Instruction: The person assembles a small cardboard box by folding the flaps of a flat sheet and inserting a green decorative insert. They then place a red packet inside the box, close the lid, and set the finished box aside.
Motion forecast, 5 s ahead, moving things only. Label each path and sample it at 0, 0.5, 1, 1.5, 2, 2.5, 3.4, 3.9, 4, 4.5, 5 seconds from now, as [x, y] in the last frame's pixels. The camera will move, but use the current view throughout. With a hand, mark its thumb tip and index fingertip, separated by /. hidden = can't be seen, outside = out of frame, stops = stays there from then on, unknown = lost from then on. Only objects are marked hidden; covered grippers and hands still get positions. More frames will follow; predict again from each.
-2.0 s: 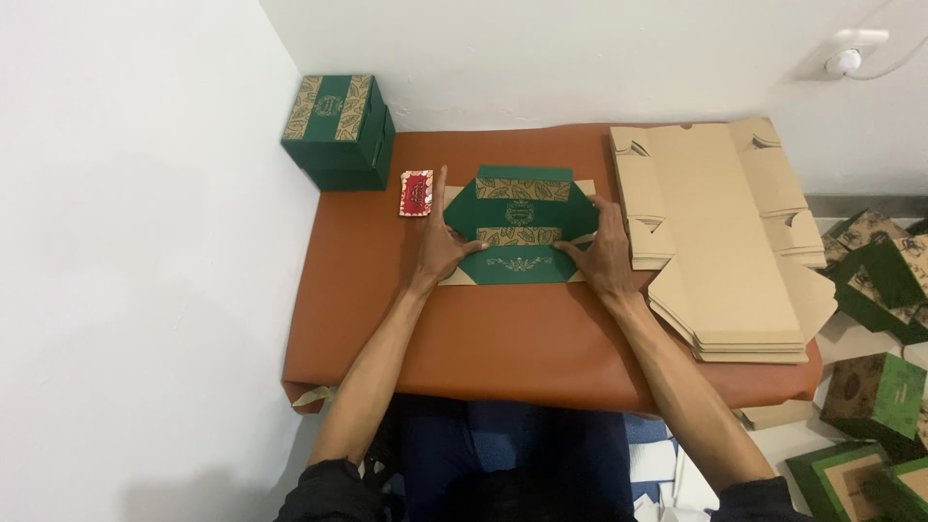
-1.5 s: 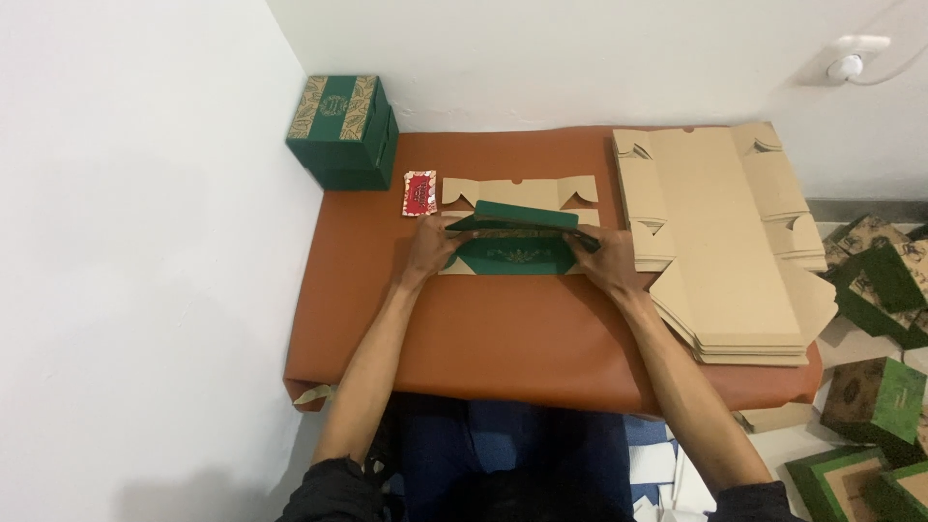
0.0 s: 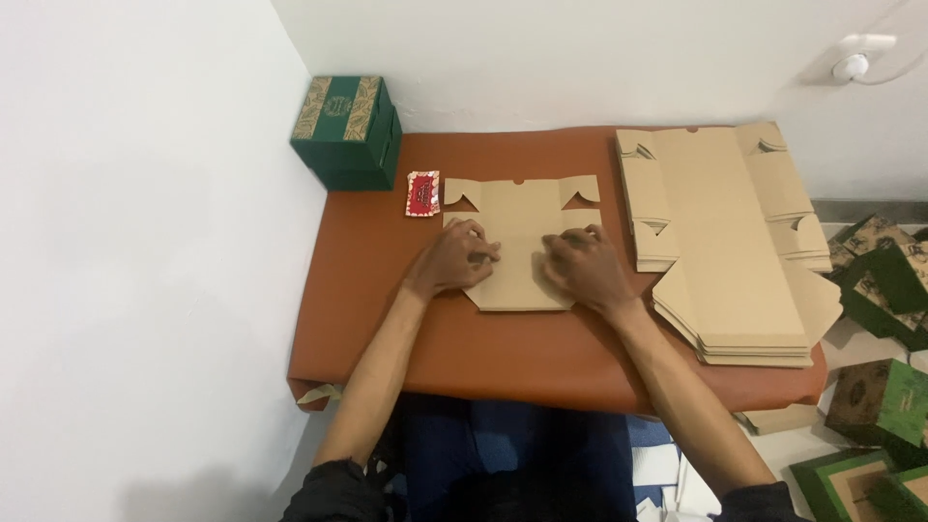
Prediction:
green and brown cardboard box: [521, 244] [522, 242] [520, 242] [527, 245] [526, 249] [529, 255] [529, 229] stops
left hand: [486, 265]/[496, 258] [509, 257]/[517, 242] [509, 261]/[508, 239] [494, 256]/[493, 240] [516, 294]/[506, 231] [506, 298]/[514, 236] [484, 240]/[485, 208] [484, 244]/[485, 217] [482, 239]/[484, 215] [504, 280]/[503, 240] [508, 278]/[503, 240]
right hand: [545, 259]/[545, 243] [530, 256]/[525, 238] [533, 255]/[528, 235] [544, 267]/[545, 258] [552, 253]/[559, 244] [546, 261]/[544, 241] [533, 284]/[533, 255] [561, 262]/[561, 248] [558, 265]/[560, 251] [590, 244]/[576, 225] [545, 267]/[537, 260]

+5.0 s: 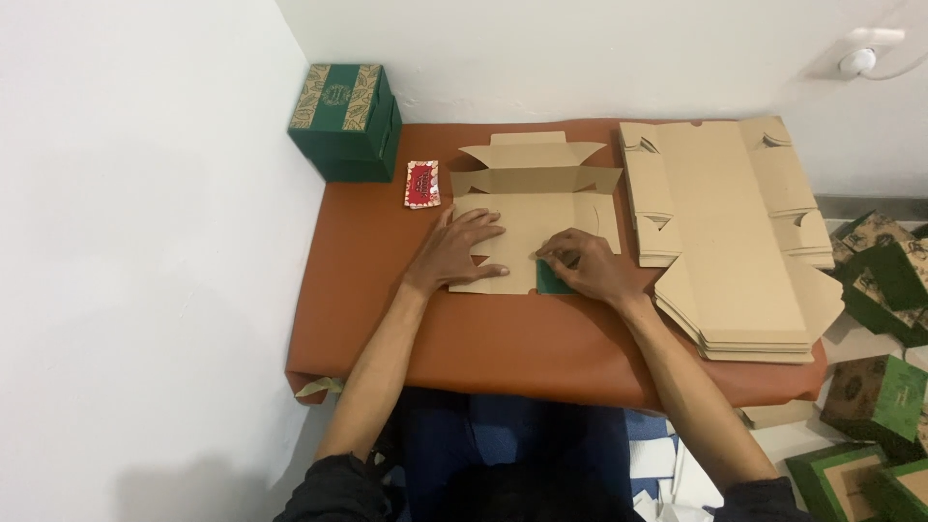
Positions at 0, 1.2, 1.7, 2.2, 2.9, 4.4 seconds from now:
green and brown cardboard box: [532, 218] [532, 217] [531, 206] [529, 206] [527, 197] [525, 205]
left hand: [509, 273]/[504, 234] [523, 310]/[512, 277] [485, 269]/[509, 235] [490, 285]/[467, 264] [503, 266]/[499, 251] [522, 252]/[524, 222]
right hand: [547, 262]/[538, 255] [537, 282]/[535, 268] [542, 279]/[550, 261] [578, 257]/[588, 263] [541, 264]/[543, 252] [551, 232]/[548, 213]

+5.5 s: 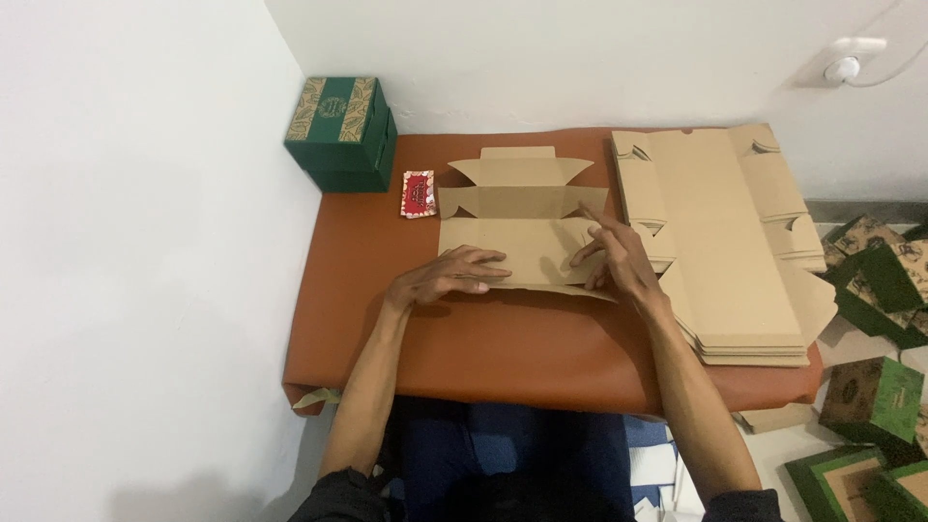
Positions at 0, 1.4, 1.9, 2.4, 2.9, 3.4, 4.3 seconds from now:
left hand: [485, 290]/[508, 274] [495, 304]/[512, 288] [497, 296]/[513, 279] [459, 237]/[469, 215] [473, 232]/[472, 211] [500, 254]/[500, 242] [447, 245]/[457, 210]
right hand: [590, 240]/[579, 205] [566, 241]/[584, 194] [548, 251]/[530, 238] [544, 257]/[530, 244] [543, 257]/[529, 243] [542, 256]/[530, 243] [586, 219]/[598, 193]

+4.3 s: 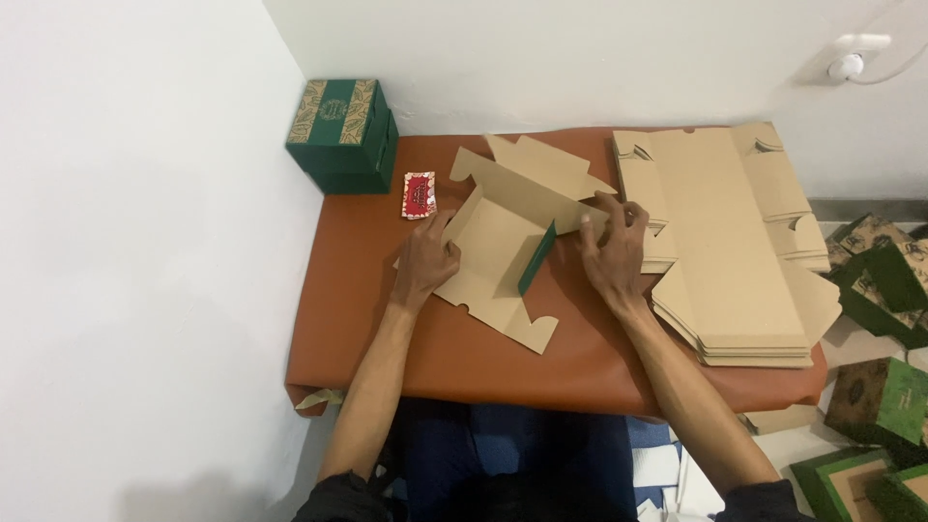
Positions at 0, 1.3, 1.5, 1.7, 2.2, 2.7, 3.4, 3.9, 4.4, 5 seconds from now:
green and brown cardboard box: [508, 236] [538, 206] [546, 205] [543, 207] [538, 205] [539, 203] [541, 205] [540, 207] [533, 201] [529, 200]
left hand: [447, 248]/[457, 213] [456, 235]/[455, 197] [452, 238]/[468, 209] [457, 259]/[487, 237] [508, 255]/[504, 250] [505, 246]/[502, 234] [513, 250]/[511, 247] [521, 256]/[519, 251] [495, 233]/[496, 223] [491, 232]/[491, 219]
right hand: [586, 221]/[598, 195] [612, 222]/[627, 191] [619, 225]/[628, 199] [605, 238]/[587, 210] [550, 238]/[539, 231] [546, 244]/[533, 237] [537, 251]/[532, 241] [534, 253]/[530, 239] [598, 230]/[569, 219] [587, 271]/[560, 226]

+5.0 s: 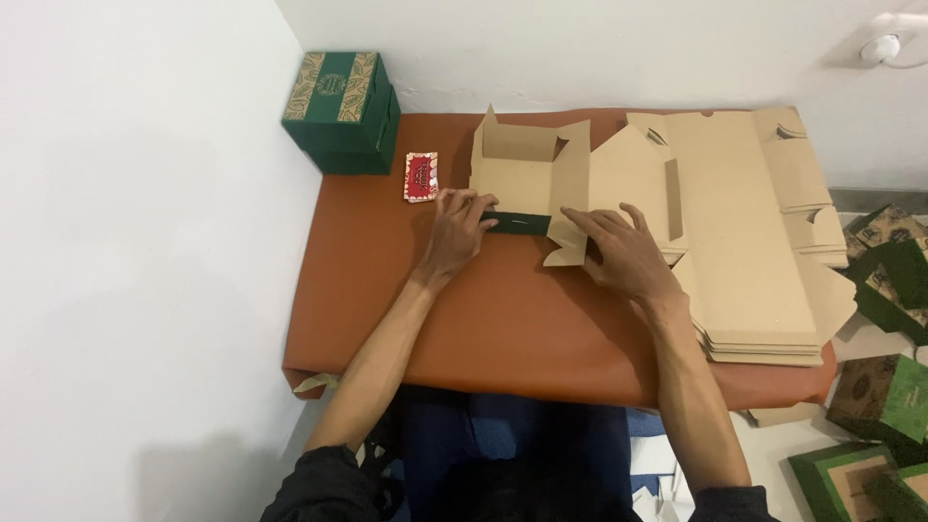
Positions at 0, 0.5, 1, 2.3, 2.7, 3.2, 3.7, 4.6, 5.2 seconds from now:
left hand: [496, 216]/[497, 202] [516, 231]/[517, 210] [519, 234]/[517, 214] [528, 245]/[533, 207] [522, 241]/[530, 206] [518, 243]/[530, 212] [519, 242]/[529, 204] [521, 241]/[533, 204] [511, 222]/[512, 191]
right hand: [595, 259]/[568, 211] [556, 231]/[554, 224] [558, 227]/[563, 230] [550, 235]/[554, 227] [547, 234]/[550, 230] [545, 240]/[552, 235] [558, 230]/[559, 228] [538, 232]/[538, 225] [543, 232]/[552, 225]

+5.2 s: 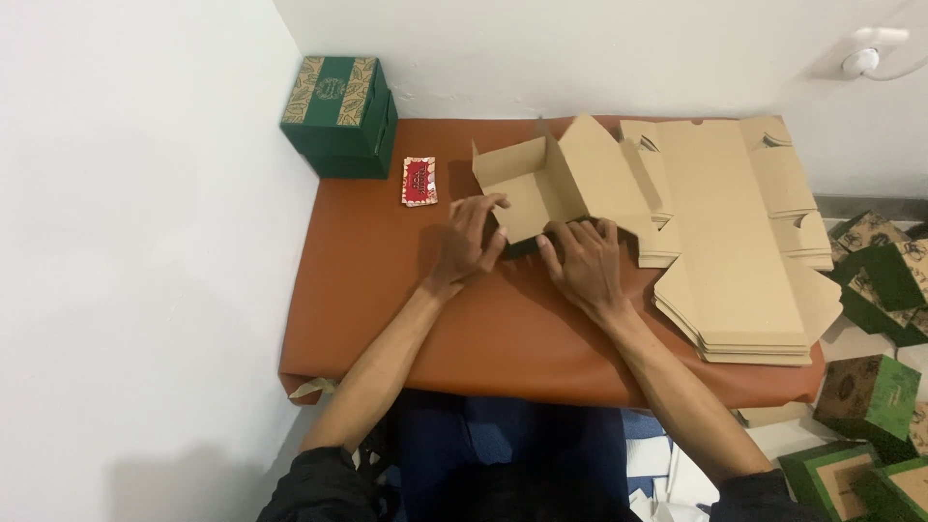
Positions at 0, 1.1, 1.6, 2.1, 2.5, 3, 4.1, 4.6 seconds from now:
left hand: [507, 227]/[509, 197] [455, 203]/[468, 182] [464, 217]/[490, 201] [504, 232]/[508, 228] [506, 224]/[507, 206] [518, 229]/[513, 209] [507, 248]/[523, 207] [494, 248]/[538, 216]
right hand: [539, 238]/[547, 231] [578, 211]/[573, 190] [591, 203]/[584, 184] [518, 267]/[527, 234] [545, 245]/[569, 233] [547, 237]/[561, 231] [569, 218]/[579, 212] [570, 227]/[582, 222]

